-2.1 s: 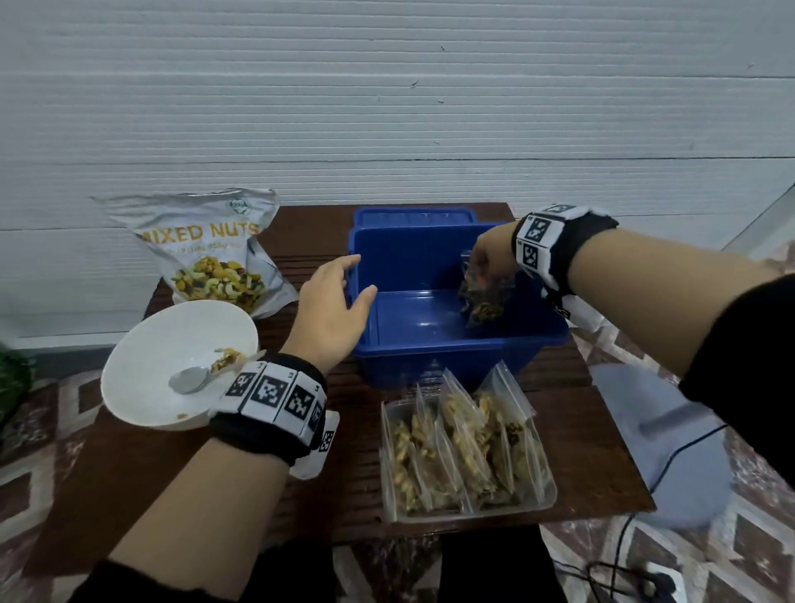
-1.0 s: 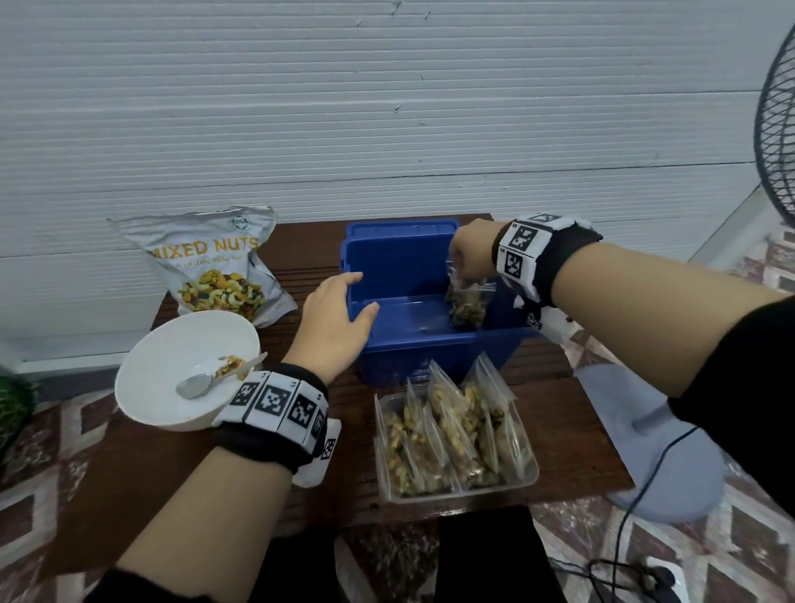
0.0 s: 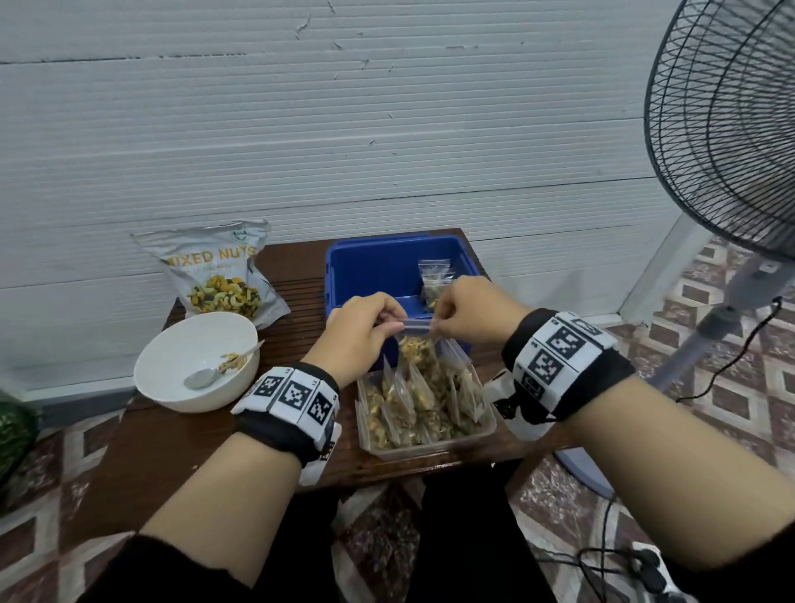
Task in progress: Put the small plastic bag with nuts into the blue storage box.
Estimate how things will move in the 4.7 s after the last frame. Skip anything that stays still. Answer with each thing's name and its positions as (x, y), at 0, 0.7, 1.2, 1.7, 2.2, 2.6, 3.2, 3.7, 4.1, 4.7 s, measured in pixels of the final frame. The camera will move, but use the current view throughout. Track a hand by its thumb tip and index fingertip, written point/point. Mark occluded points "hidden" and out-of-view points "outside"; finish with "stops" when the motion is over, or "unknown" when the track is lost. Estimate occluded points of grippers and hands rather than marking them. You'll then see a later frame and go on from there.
small plastic bag of nuts: (416, 347) (403, 316) (387, 296) (387, 276) (416, 261) (438, 289) (441, 303) stops
left hand: (402, 324)/(409, 326) (386, 287)/(387, 294) (375, 273)/(374, 279) (377, 256)/(376, 259) (359, 252)/(359, 243) (349, 273)/(346, 256) (349, 276)/(348, 260) (353, 276)/(351, 261) (382, 287)/(384, 278) (409, 377)/(415, 375)
right hand: (430, 327)/(436, 337) (417, 291)/(423, 293) (396, 273)/(398, 274) (392, 257)/(393, 258) (422, 249)/(420, 247) (448, 279)/(442, 279) (456, 286)/(449, 276) (441, 272)/(443, 273) (405, 296)/(409, 293) (408, 375)/(419, 377)

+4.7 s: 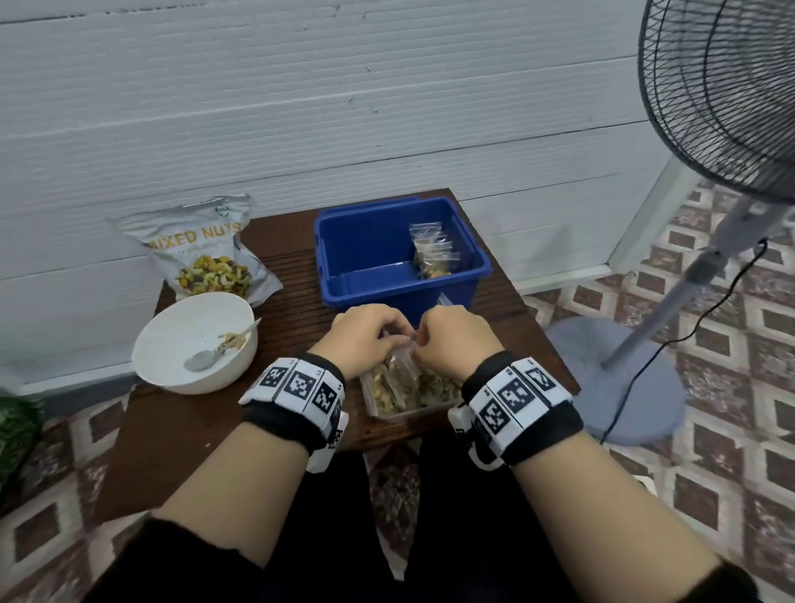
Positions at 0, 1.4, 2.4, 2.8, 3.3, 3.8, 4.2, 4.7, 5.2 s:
small plastic bag of nuts: (412, 356) (417, 334) (412, 331) (412, 329) (411, 328) (430, 250) (438, 255) (441, 272) (436, 270)
left hand: (410, 345)/(417, 343) (403, 319)/(404, 323) (404, 322)/(403, 319) (405, 321)/(403, 314) (405, 317)/(401, 316) (337, 265)/(344, 261) (332, 268)/(337, 259) (336, 271)/(344, 261) (345, 263)/(349, 256)
right hand: (410, 343)/(420, 344) (430, 317)/(429, 322) (413, 320)/(418, 320) (418, 315)/(419, 316) (410, 311)/(410, 315) (437, 224)/(436, 229) (441, 242)/(439, 241) (454, 271)/(452, 257) (449, 263)/(445, 258)

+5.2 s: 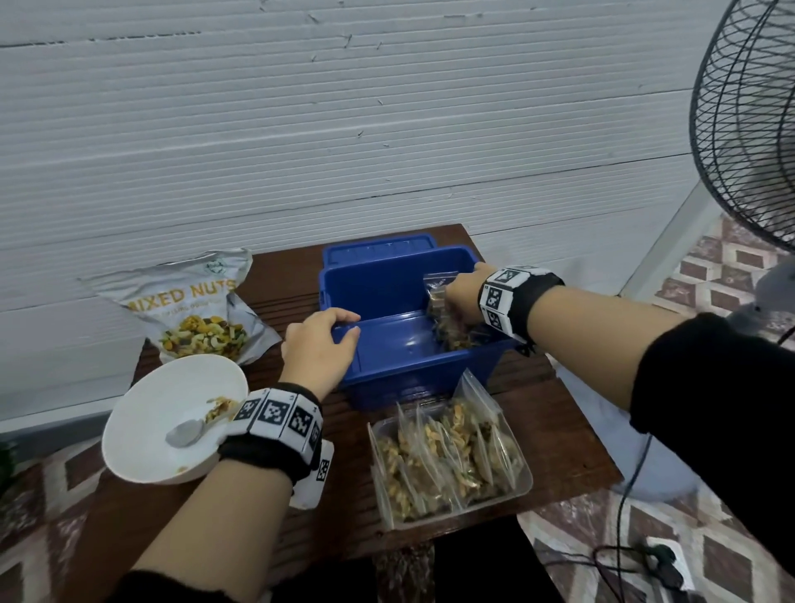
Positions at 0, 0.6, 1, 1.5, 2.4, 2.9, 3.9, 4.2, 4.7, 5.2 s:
small plastic bag of nuts: (456, 332) (462, 343) (468, 354) (468, 354) (468, 354) (468, 354) hidden hidden hidden hidden
small plastic bag of nuts: hidden hidden (433, 475) (426, 429) (435, 427) (433, 431) (467, 328) (464, 333) stops
left hand: (355, 329)/(360, 322) (365, 354)/(366, 342) (377, 386)/(382, 374) (406, 402)/(407, 412) (418, 406)/(420, 407) (418, 403)/(421, 403) (339, 324)/(348, 321) (340, 320)/(350, 320) (339, 323)/(349, 323) (347, 332)/(354, 329)
right hand: (469, 321)/(465, 317) (440, 357)/(461, 360) (428, 469)/(458, 489) (437, 408)/(446, 419) (445, 397)/(449, 408) (436, 399)/(440, 411) (469, 318)/(473, 318) (466, 326)/(468, 326) (480, 342)/(486, 334) (447, 315)/(466, 320)

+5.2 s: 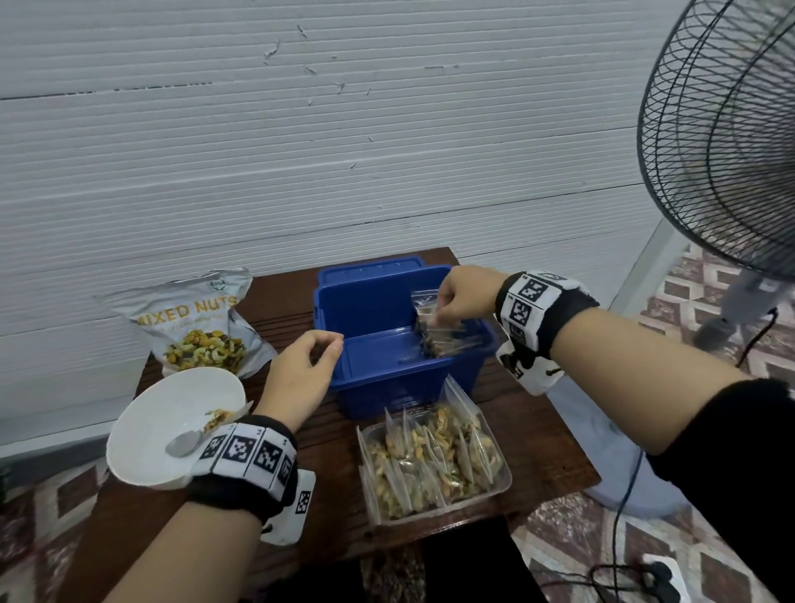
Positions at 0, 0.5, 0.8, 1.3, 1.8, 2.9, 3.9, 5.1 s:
small plastic bag of nuts: (460, 407) (452, 406) (442, 399) (412, 390) (411, 389) (407, 380) (392, 327) (392, 338)
left hand: (337, 339)/(344, 338) (360, 378)/(362, 368) (394, 388)/(396, 365) (399, 377)/(404, 385) (399, 373)/(398, 378) (389, 361)/(391, 365) (329, 326)/(321, 308) (360, 379)/(334, 347)
right hand: (429, 324)/(446, 328) (456, 394)/(473, 392) (448, 381)/(447, 385) (421, 383)/(435, 384) (421, 375)/(436, 375) (402, 353)/(407, 360) (395, 303)/(391, 313) (419, 387)/(438, 388)

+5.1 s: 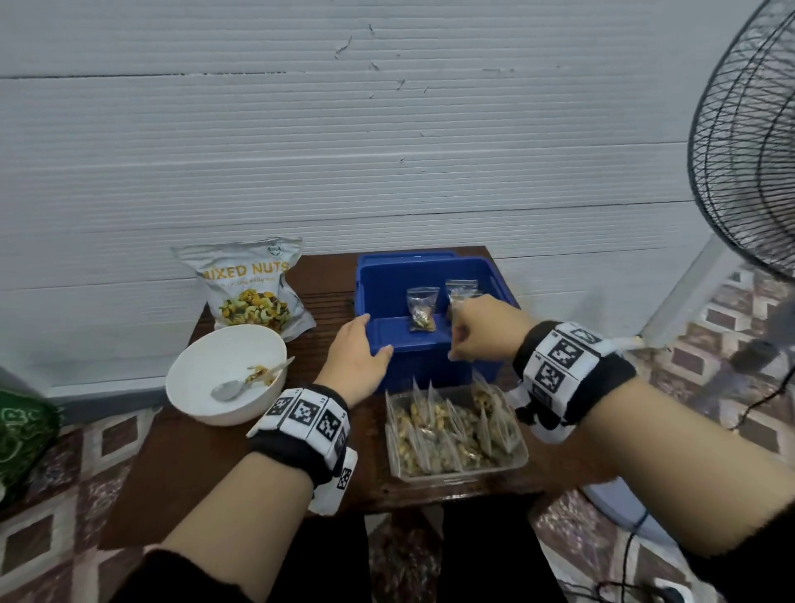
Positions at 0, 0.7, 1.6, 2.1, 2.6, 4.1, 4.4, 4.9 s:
small plastic bag of nuts: (486, 397) (468, 378) (440, 367) (434, 375) (432, 380) (424, 318) stops
left hand: (391, 347)/(369, 317) (418, 361)/(400, 324) (430, 344)/(430, 351) (425, 350)/(427, 354) (427, 357)/(424, 356) (363, 301)/(352, 281) (362, 301)/(353, 281) (380, 329)/(360, 303)
right hand: (446, 359)/(464, 362) (481, 365)/(482, 374) (456, 343)/(456, 351) (439, 357)/(442, 359) (434, 360)/(432, 361) (425, 297)/(422, 299) (412, 295)/(413, 295) (437, 354)/(453, 348)

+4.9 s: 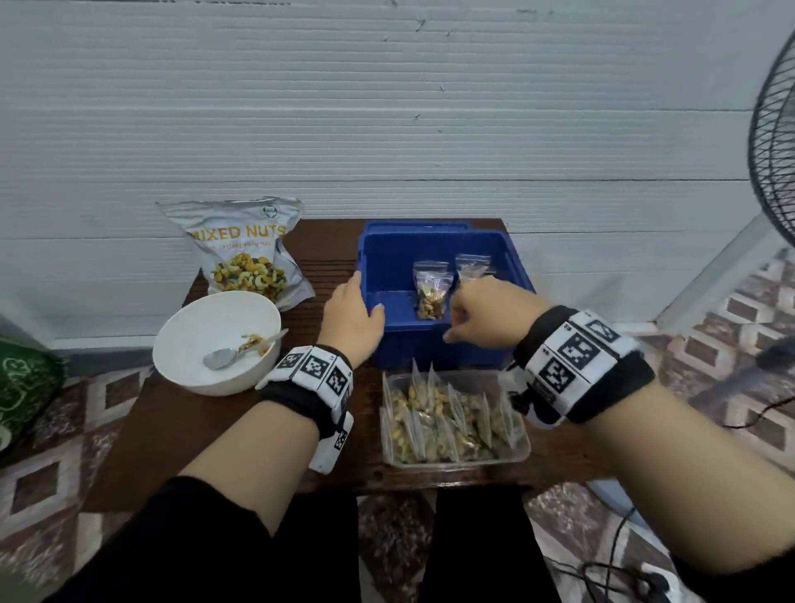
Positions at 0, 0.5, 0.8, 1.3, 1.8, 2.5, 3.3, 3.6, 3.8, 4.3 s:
small plastic bag of nuts: (507, 420) (503, 429) (487, 412) (470, 399) (461, 396) (461, 397) (468, 379) (473, 285) (459, 268) (433, 297)
left hand: (381, 306)/(362, 276) (410, 345)/(379, 302) (484, 395)/(489, 377) (469, 376)/(469, 380) (453, 372)/(456, 382) (469, 380)/(470, 382) (448, 352)/(447, 348) (366, 279)/(368, 280) (359, 278)/(348, 262) (368, 272)/(357, 262)
right hand: (442, 339)/(460, 333) (505, 408)/(505, 406) (496, 396)/(489, 391) (475, 385)/(477, 382) (480, 388)/(484, 392) (475, 382)/(480, 385) (472, 360)/(472, 364) (479, 260)/(476, 262) (459, 247)/(457, 247) (436, 284)/(432, 282)

